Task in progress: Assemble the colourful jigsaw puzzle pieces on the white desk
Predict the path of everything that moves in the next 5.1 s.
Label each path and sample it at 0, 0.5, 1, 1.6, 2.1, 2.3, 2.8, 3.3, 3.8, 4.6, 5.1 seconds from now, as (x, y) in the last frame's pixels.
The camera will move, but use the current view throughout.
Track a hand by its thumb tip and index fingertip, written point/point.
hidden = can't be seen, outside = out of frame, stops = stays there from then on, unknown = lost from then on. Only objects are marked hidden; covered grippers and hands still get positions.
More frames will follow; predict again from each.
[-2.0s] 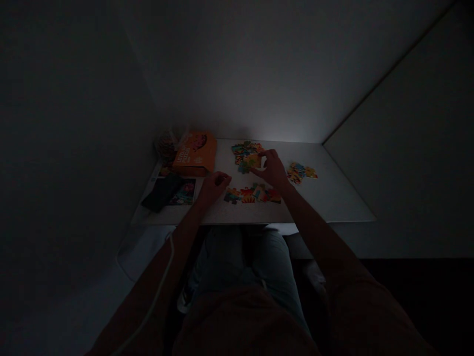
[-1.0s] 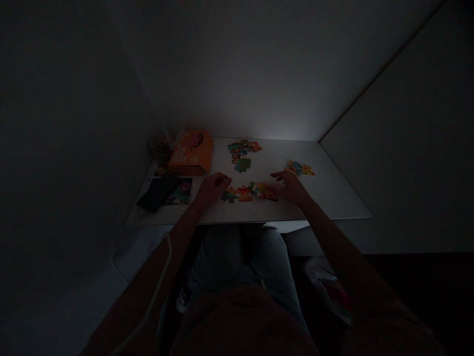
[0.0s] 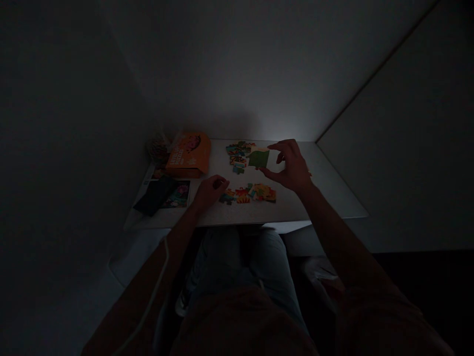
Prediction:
plain green puzzle piece: (258, 158) (259, 191) (259, 192) (260, 191) (266, 181) (263, 178) stops
pale teal puzzle piece: (238, 168) (238, 168) (237, 170) (232, 184) (233, 184) (233, 184) (229, 183) (229, 183) (229, 183) (229, 183) hidden
red and yellow patterned puzzle piece: hidden hidden hidden hidden hidden hidden (244, 161) (255, 155) (257, 164) (236, 180) (236, 180)
left hand: (228, 182)/(225, 185) (228, 182)/(225, 185) (228, 182)/(226, 185) (231, 191)/(231, 179) (233, 195)/(234, 182) (234, 195)/(234, 181) (233, 193)/(230, 175) (234, 193)/(230, 177) (233, 191)/(229, 176) (234, 187)/(229, 174) (237, 187)/(229, 175)
right hand: (261, 168)/(264, 149) (265, 186)/(265, 179) (239, 172)/(243, 167) (254, 191)/(251, 181) (263, 184)/(259, 177) (257, 177)/(255, 172) (239, 167)/(244, 163) (256, 161)/(257, 150) (257, 172)/(261, 158) (241, 169)/(241, 168) (247, 154)/(254, 145)

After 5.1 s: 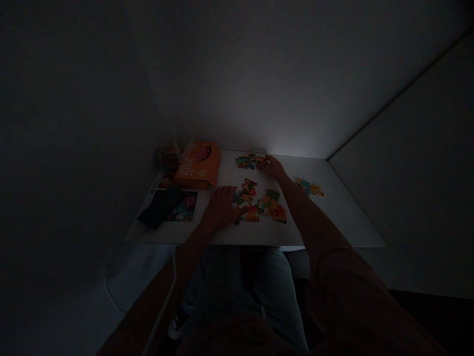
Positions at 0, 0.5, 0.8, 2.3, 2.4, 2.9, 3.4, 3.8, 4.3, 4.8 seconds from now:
red-orange puzzle piece: (263, 161) (262, 167) (265, 165) hidden (304, 191) stops
dark red and green puzzle piece: hidden hidden hidden hidden (258, 161) (262, 161) (266, 168) (250, 194) hidden hidden
right hand: (257, 166)/(264, 157) (257, 169)/(262, 166) (265, 172)/(269, 160) (287, 179)/(287, 176) (272, 176)/(274, 168) (258, 167)/(265, 157) (261, 184)/(265, 159) (247, 175)/(251, 167) (240, 167)/(242, 160) (250, 172)/(254, 165)

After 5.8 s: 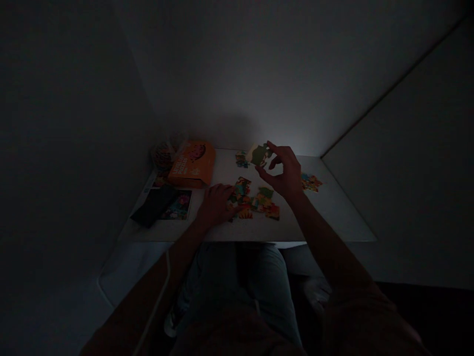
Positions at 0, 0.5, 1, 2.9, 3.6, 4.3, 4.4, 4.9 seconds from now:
green and cream puzzle piece: (259, 155) (270, 175) (252, 187) (248, 186) (248, 186) hidden hidden hidden
light blue and orange puzzle piece: hidden hidden hidden (243, 162) (229, 170) (234, 193) (237, 190) (244, 186)
left hand: (242, 206)/(241, 187) (242, 205)/(236, 186) (240, 204)/(231, 185) (246, 169)/(239, 168) (229, 172)/(228, 171) (228, 203)/(226, 198) (227, 202)/(226, 197) (223, 199)/(222, 195)
right hand: (257, 168)/(262, 145) (267, 180)/(263, 171) (249, 195)/(253, 180) (277, 199)/(278, 200) (282, 199)/(283, 200) (235, 195)/(238, 198) (238, 194)/(241, 196) (245, 187)/(249, 188)

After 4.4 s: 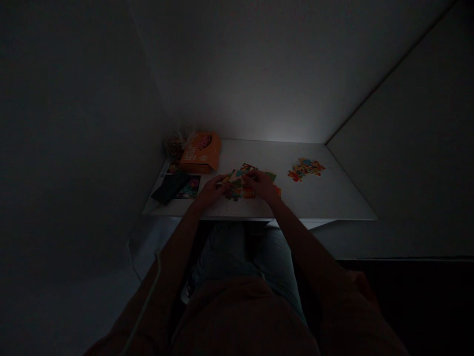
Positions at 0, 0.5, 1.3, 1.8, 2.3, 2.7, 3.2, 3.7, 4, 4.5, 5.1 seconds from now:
light blue and orange puzzle piece: (241, 173) (246, 168) (258, 181) hidden hidden hidden hidden hidden hidden hidden hidden
green and turquoise puzzle piece: (233, 178) (234, 176) (235, 176) (243, 165) (273, 144) (257, 165) (257, 168) (256, 172) stops
yellow, teal and grey puzzle piece: hidden hidden hidden (230, 178) (232, 178) (232, 179) (235, 179) (260, 149) (274, 148) (313, 166) (308, 165)
left hand: (231, 184)/(231, 180) (228, 181)/(227, 178) (230, 179)/(225, 178) (231, 179)/(227, 178) (230, 180)/(227, 181) (232, 179)/(228, 182) (232, 183)/(228, 180) (232, 183)/(227, 179) (231, 183)/(227, 179) (229, 182)/(225, 177) (229, 181)/(223, 173)
right hand: (241, 176)/(245, 179) (247, 168)/(251, 170) (261, 174)/(265, 174) (246, 166)/(251, 169) (279, 151)/(281, 160) (263, 167)/(267, 171) (233, 180)/(240, 184) (266, 153)/(267, 162) (283, 150)/(287, 158) (312, 167)/(320, 169) (238, 180)/(240, 184)

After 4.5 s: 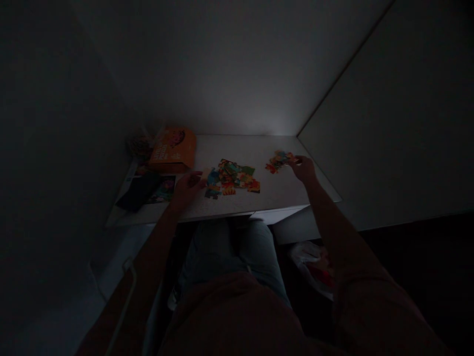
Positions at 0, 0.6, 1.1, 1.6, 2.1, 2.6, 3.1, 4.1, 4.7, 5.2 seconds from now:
plain green puzzle piece: (249, 171) (249, 171) (249, 171) (255, 171) (254, 169) (251, 172) (251, 172) (264, 165) stops
green and turquoise puzzle piece: (233, 168) (233, 168) (233, 168) (233, 168) (236, 168) (232, 156) (220, 141) stops
blue and peach puzzle piece: (211, 176) (214, 184) (218, 176) (207, 170) (201, 163) stops
left hand: (207, 181)/(202, 175) (206, 179)/(200, 172) (219, 193)/(223, 184) (222, 191)/(213, 176) (229, 178)/(228, 167) (229, 164)/(225, 154) (232, 179)/(233, 171) (231, 159)/(225, 150) (233, 176)/(231, 164) (238, 177)/(238, 168)
right hand: (286, 159)/(292, 161) (217, 178)/(219, 181) (249, 187)/(243, 177) (251, 185)/(250, 176) (250, 187)/(247, 177) (259, 176)/(259, 166) unknown

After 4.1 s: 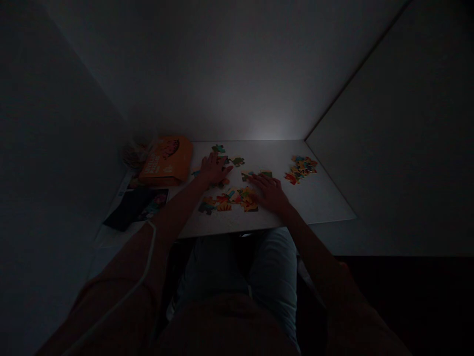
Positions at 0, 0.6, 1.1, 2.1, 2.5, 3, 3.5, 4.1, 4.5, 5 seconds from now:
yellow puzzle piece with green patch: hidden hidden hidden (260, 174) (260, 174) (260, 174) (260, 174) (246, 166) stops
plain green puzzle piece: (265, 176) (265, 177) (265, 176) (272, 172) (272, 172) (272, 172) (272, 172) (254, 159) stops
blue and peach puzzle piece: (198, 173) (198, 173) (198, 173) (198, 173) (198, 173) (198, 173) (198, 173) (204, 163) (207, 162) (210, 162)
orange patterned puzzle piece: (250, 205) (250, 205) (256, 205) (258, 204) (258, 202) (258, 200) (257, 197) (249, 191) stops
teal and orange puzzle piece: (208, 206) (208, 206) (208, 206) (208, 206) (208, 206) hidden hidden hidden hidden (198, 184)
left hand: (230, 168)/(224, 158) (232, 188)/(230, 173) (236, 190)/(237, 178) (218, 208)/(223, 195) (231, 229)/(233, 209) (220, 220)/(219, 198) (222, 190)/(205, 174) (224, 183)/(215, 169) (227, 188)/(220, 169) (229, 199)/(226, 177)
right hand: (250, 193)/(245, 180) (257, 188)/(249, 181) (253, 190)/(249, 180) (258, 188)/(250, 183) (249, 205)/(240, 194) (249, 211)/(241, 200) (250, 197)/(260, 176) (239, 178)/(244, 162) (240, 194)/(239, 177) (241, 190)/(244, 174)

